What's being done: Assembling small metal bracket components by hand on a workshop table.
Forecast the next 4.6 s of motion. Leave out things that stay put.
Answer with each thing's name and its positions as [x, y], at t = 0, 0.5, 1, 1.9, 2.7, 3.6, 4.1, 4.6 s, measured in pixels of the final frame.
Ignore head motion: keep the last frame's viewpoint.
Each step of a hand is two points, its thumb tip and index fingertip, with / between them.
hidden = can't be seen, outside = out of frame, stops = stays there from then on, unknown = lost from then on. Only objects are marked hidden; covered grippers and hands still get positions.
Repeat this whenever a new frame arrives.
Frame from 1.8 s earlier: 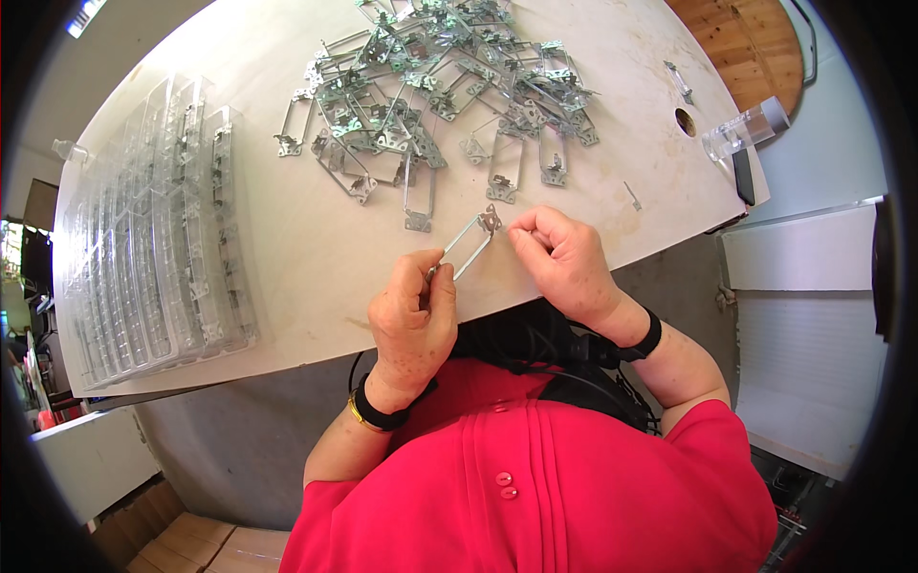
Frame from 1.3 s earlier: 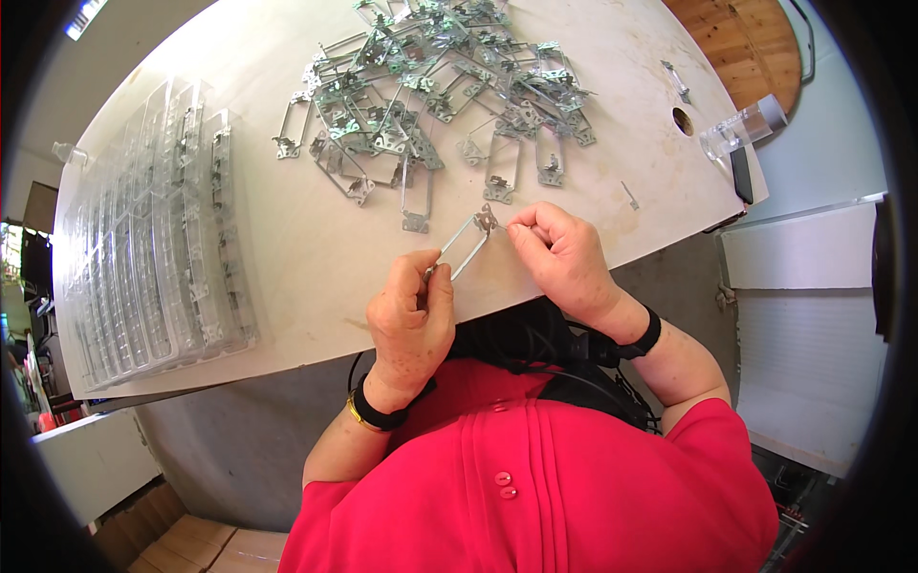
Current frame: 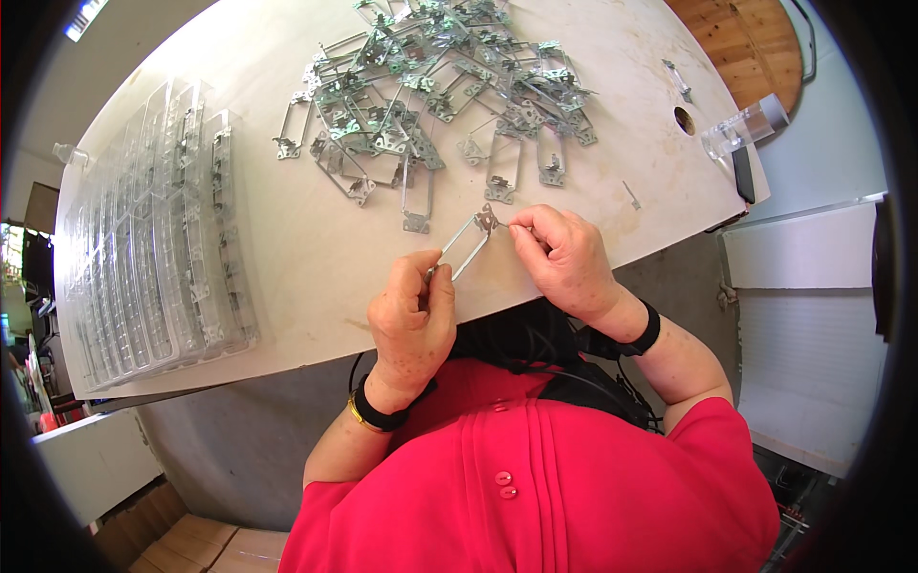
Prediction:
thin metal pin: [505, 225] [506, 228] [506, 228] [505, 226] [528, 213] [548, 196] hidden hidden
right hand: [519, 231]/[519, 229] [519, 235]/[520, 235] [519, 234]/[519, 233] [520, 234]/[520, 232] [544, 223]/[542, 219] [563, 204]/[556, 201] stops

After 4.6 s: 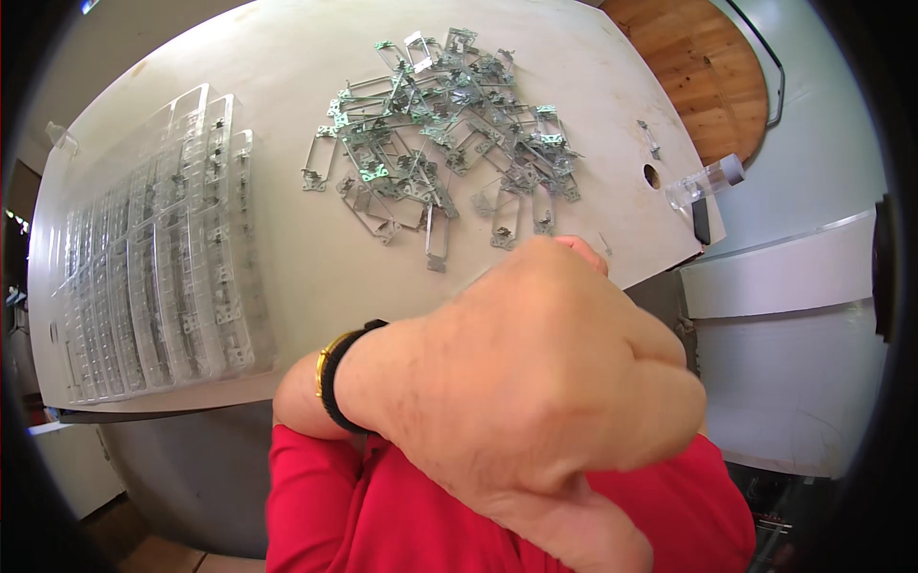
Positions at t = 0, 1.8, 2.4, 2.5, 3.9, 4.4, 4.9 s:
left hand: [652, 542]/[621, 415] outside [651, 499]/[616, 507] [651, 485]/[613, 503] unknown
right hand: [545, 253]/[541, 251] [569, 256]/[566, 257] [540, 256]/[539, 252] [539, 257]/[537, 253] [532, 257]/[529, 255] [531, 255]/[528, 252] [530, 252]/[526, 246]

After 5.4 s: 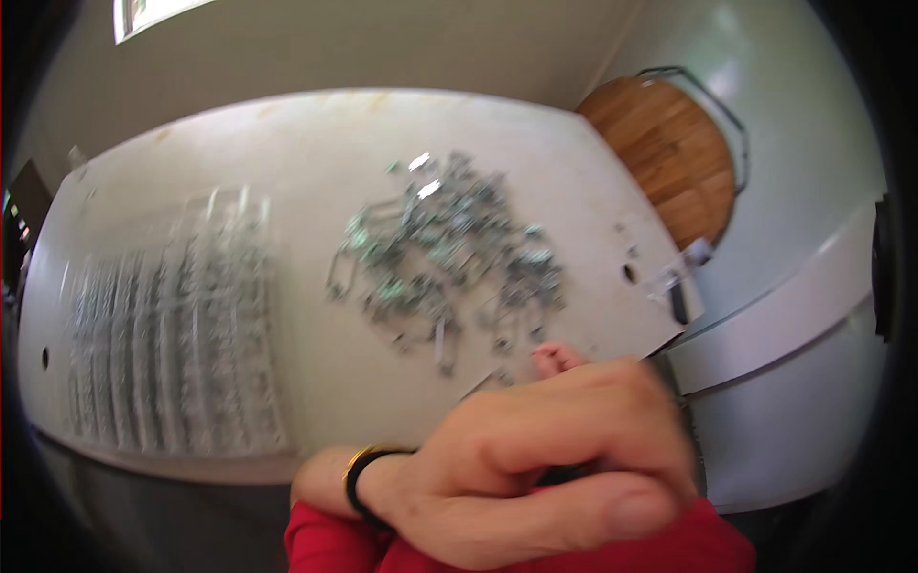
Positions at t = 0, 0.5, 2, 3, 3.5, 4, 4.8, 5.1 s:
thin metal pin: [528, 349] [540, 347] [543, 344] [542, 343] [543, 343] [549, 343] [528, 347] [530, 344]
left hand: [683, 415]/[689, 435] [529, 205]/[576, 257] [684, 354]/[703, 390] [661, 476]/[678, 489] unknown
right hand: [539, 354]/[537, 353] [551, 354]/[548, 350] [553, 351]/[550, 347] [550, 350]/[548, 347] [553, 350]/[549, 346] [558, 352]/[554, 346] [537, 353]/[534, 351] [541, 351]/[537, 350]

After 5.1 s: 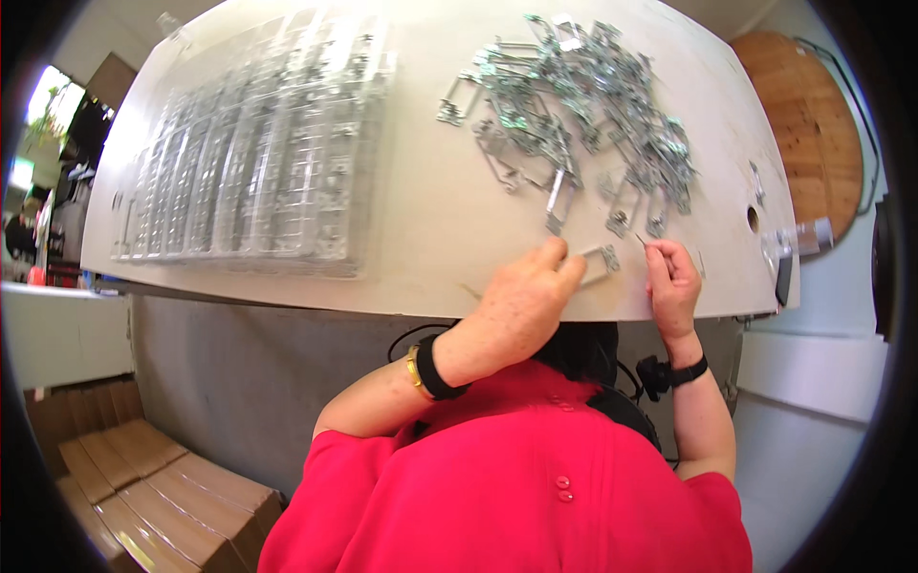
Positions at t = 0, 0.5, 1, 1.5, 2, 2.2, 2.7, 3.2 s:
rectangular metal bracket: [590, 266] [564, 269] [404, 308] [108, 195] [131, 191] [132, 190] [137, 194] hidden
left hand: [560, 284]/[577, 267] [542, 314]/[544, 305] [372, 304]/[380, 300] [110, 210]/[112, 208] [122, 210]/[129, 198] [123, 212]/[130, 200] [125, 208]/[132, 193] [364, 273]/[367, 256]

